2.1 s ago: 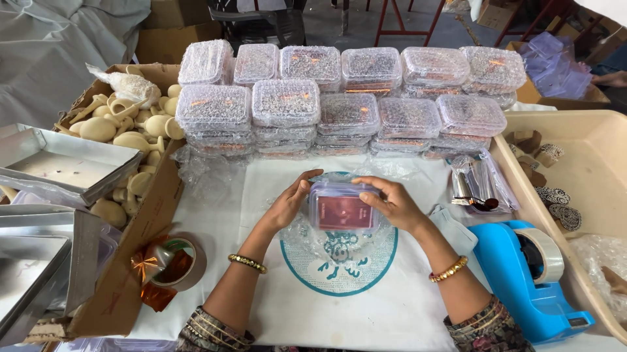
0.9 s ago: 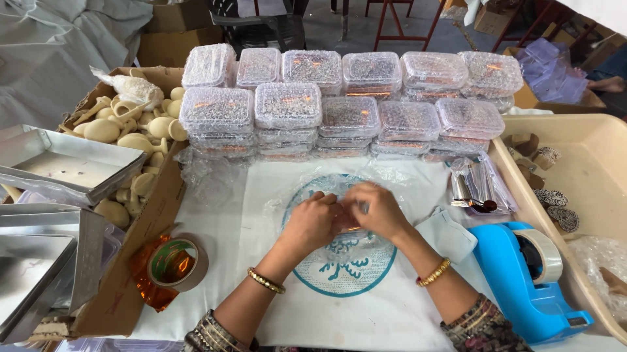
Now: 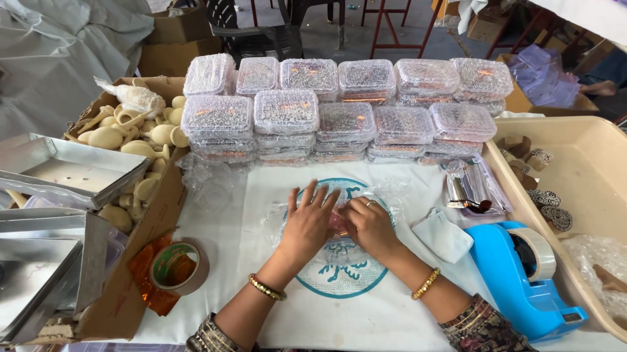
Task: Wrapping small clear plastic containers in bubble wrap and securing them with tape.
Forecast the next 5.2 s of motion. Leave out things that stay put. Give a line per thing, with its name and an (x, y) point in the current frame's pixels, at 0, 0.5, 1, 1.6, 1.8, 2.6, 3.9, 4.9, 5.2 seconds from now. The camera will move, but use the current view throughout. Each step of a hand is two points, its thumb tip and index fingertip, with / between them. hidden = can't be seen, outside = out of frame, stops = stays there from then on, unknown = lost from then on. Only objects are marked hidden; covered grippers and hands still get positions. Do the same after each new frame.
clear plastic container with red contents: (338, 221) (339, 221) (340, 219) (342, 218) (346, 217) (353, 227) (360, 226) (342, 220) (336, 223)
bubble wrap sheet: (341, 209) (339, 216) (339, 213) (340, 213) (342, 213) (348, 223) (351, 225) (325, 218) (325, 221)
left hand: (337, 223)/(335, 186) (335, 229)/(341, 218) (329, 221)/(328, 216) (322, 214)/(338, 199) (327, 219)/(345, 210) (347, 225)/(369, 215) (355, 229)/(376, 212) (338, 227)/(348, 192) (326, 219)/(332, 216)
right hand: (345, 221)/(339, 211) (351, 268)/(347, 242) (347, 209)/(349, 203) (349, 207)/(350, 194) (363, 196)/(359, 185) (391, 225)/(382, 225) (374, 224)/(381, 214) (347, 223)/(347, 202) (353, 226)/(342, 215)

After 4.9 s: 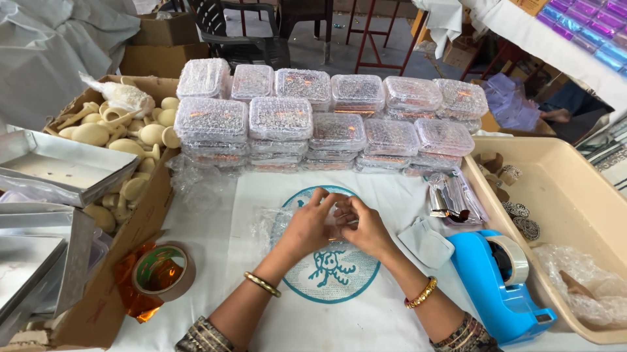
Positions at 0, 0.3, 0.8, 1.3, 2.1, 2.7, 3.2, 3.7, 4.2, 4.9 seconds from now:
clear plastic container with red contents: (334, 223) (328, 226) (313, 226) (307, 222) stops
bubble wrap sheet: (318, 221) (318, 224) (297, 226) (288, 222) (290, 225) (290, 221) (290, 221) (294, 218) (292, 221) (288, 218)
left hand: (331, 230)/(342, 195) (319, 222)/(325, 219) (283, 198)/(281, 182) (281, 233)/(287, 195) (277, 213)/(287, 200) (241, 175)/(241, 161) (268, 201)/(266, 177) (282, 216)/(296, 194) (276, 214)/(285, 204) (266, 215)/(264, 187)
right hand: (339, 227)/(339, 206) (344, 229)/(334, 219) (314, 245)/(311, 217) (296, 224)/(304, 206) (301, 213)/(308, 209) (303, 213)/(300, 204) (304, 216)/(298, 211) (306, 215)/(305, 200) (303, 210)/(309, 203) (303, 210)/(301, 209)

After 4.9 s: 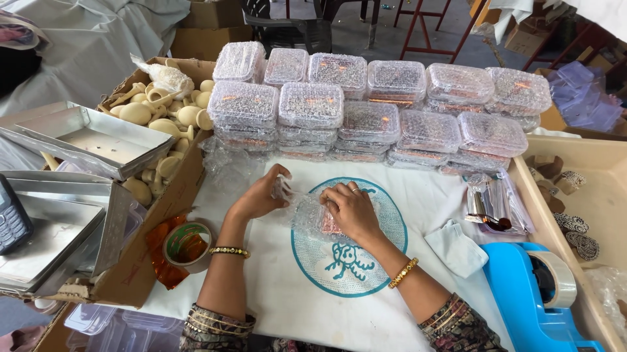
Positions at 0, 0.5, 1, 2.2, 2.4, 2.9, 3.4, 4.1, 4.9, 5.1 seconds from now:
clear plastic container with red contents: (329, 219) (328, 219) (328, 219) (331, 222) (329, 221) (346, 216) (344, 217) (346, 217) (341, 220) (342, 219)
bubble wrap sheet: (312, 211) (312, 214) (311, 216) (319, 217) (320, 215) (343, 213) (342, 214) (346, 215) (340, 215) (341, 215)
left hand: (290, 206)/(290, 178) (283, 203)/(293, 200) (291, 206)/(294, 180) (305, 210)/(294, 189) (313, 208)/(301, 187) (332, 214)/(327, 186) (356, 218)/(330, 190) (332, 206)/(320, 178) (335, 215)/(339, 194) (338, 216)/(342, 190)
right hand: (327, 204)/(325, 203) (324, 205)/(321, 204) (317, 210)/(320, 203) (330, 210)/(320, 203) (329, 211)/(325, 200) (351, 200)/(344, 166) (352, 203)/(349, 166) (362, 217)/(352, 211) (364, 220)/(353, 212) (360, 218)/(351, 203)

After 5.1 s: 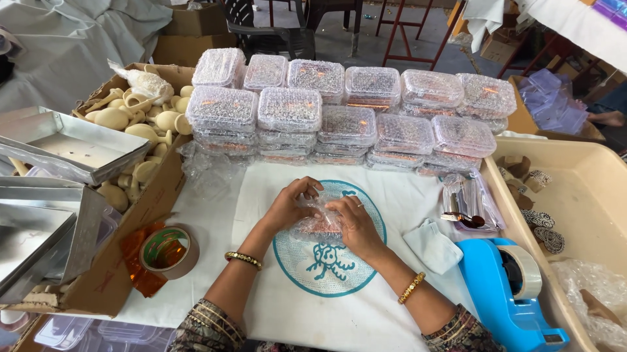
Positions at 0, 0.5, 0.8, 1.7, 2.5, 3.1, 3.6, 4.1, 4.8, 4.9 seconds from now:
clear plastic container with red contents: (321, 220) (322, 221) (322, 220) (327, 220) (325, 217) (343, 224) (338, 219) stops
bubble wrap sheet: (320, 216) (320, 217) (320, 216) (327, 218) (323, 214) (343, 222) (339, 218) stops
left hand: (318, 217)/(322, 191) (316, 215)/(321, 201) (314, 207)/(309, 201) (323, 213)/(326, 202) (312, 226)/(306, 198) (329, 213)/(344, 194) (337, 224)/(343, 192) (337, 221)/(341, 200) (338, 215)/(339, 204) (337, 214)/(340, 202)
right hand: (339, 218)/(330, 203) (338, 222)/(321, 216) (343, 219)/(334, 207) (341, 218)/(330, 203) (338, 215)/(320, 204) (346, 223)/(351, 206) (343, 213)/(350, 204) (343, 225)/(350, 210) (342, 216)/(343, 202) (342, 215)/(345, 204)

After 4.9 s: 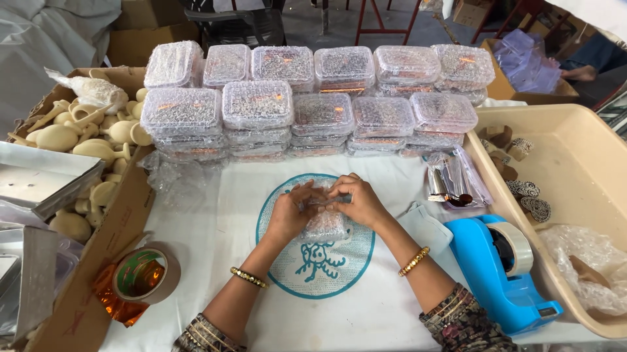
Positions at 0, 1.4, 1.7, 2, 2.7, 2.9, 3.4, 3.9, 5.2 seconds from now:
clear plastic container with red contents: (322, 218) (321, 214) (322, 212) (321, 212) (318, 210) (319, 208) (339, 197) (324, 205) (328, 200)
bubble wrap sheet: (322, 216) (321, 214) (322, 212) (321, 212) (318, 210) (319, 208) (339, 197) (324, 205) (328, 200)
strip of clear tape: hidden hidden hidden (522, 272) (524, 297) (526, 299) (490, 337) (330, 193) (342, 184)
left hand: (323, 210)/(324, 198) (312, 205)/(325, 199) (310, 205)/(325, 199) (310, 203)/(323, 198) (308, 203)/(320, 195) (311, 202)/(321, 195) (330, 191)/(342, 186) (319, 197)/(322, 191) (324, 196)/(319, 180)
right hand: (328, 210)/(330, 199) (519, 288)/(526, 288) (517, 288)/(523, 289) (532, 280)/(533, 288) (537, 312)/(532, 316) (537, 313)/(534, 319) (501, 346)/(498, 343) (336, 200)/(335, 188) (348, 185)/(350, 185)

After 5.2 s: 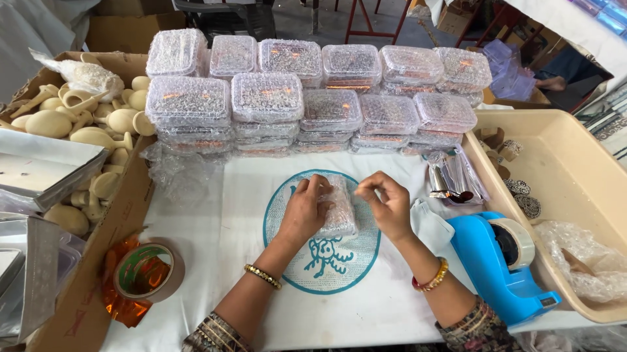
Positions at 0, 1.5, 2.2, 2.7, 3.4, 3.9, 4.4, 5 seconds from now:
clear plastic container with red contents: (334, 207) (334, 212) (333, 207) (322, 187) (331, 199) (329, 196) (331, 227) (361, 164)
bubble wrap sheet: (334, 207) (334, 210) (333, 207) (322, 187) (331, 199) (329, 196) (331, 227) (361, 164)
strip of clear tape: (351, 192) (334, 187) hidden hidden hidden hidden hidden hidden
left hand: (329, 204)/(325, 186) (335, 209)/(330, 174) (327, 226)/(326, 199) (312, 189)/(297, 165) (324, 208)/(306, 166) (321, 210)/(299, 166) (324, 200)/(304, 163) (319, 190)/(307, 169)
right hand: (357, 193)/(359, 193) (332, 194)/(340, 182) (365, 210)/(334, 196) (349, 207)/(360, 164) (346, 214)/(356, 168) (342, 226)/(349, 172) (342, 215)/(334, 188) (388, 169)/(385, 162)

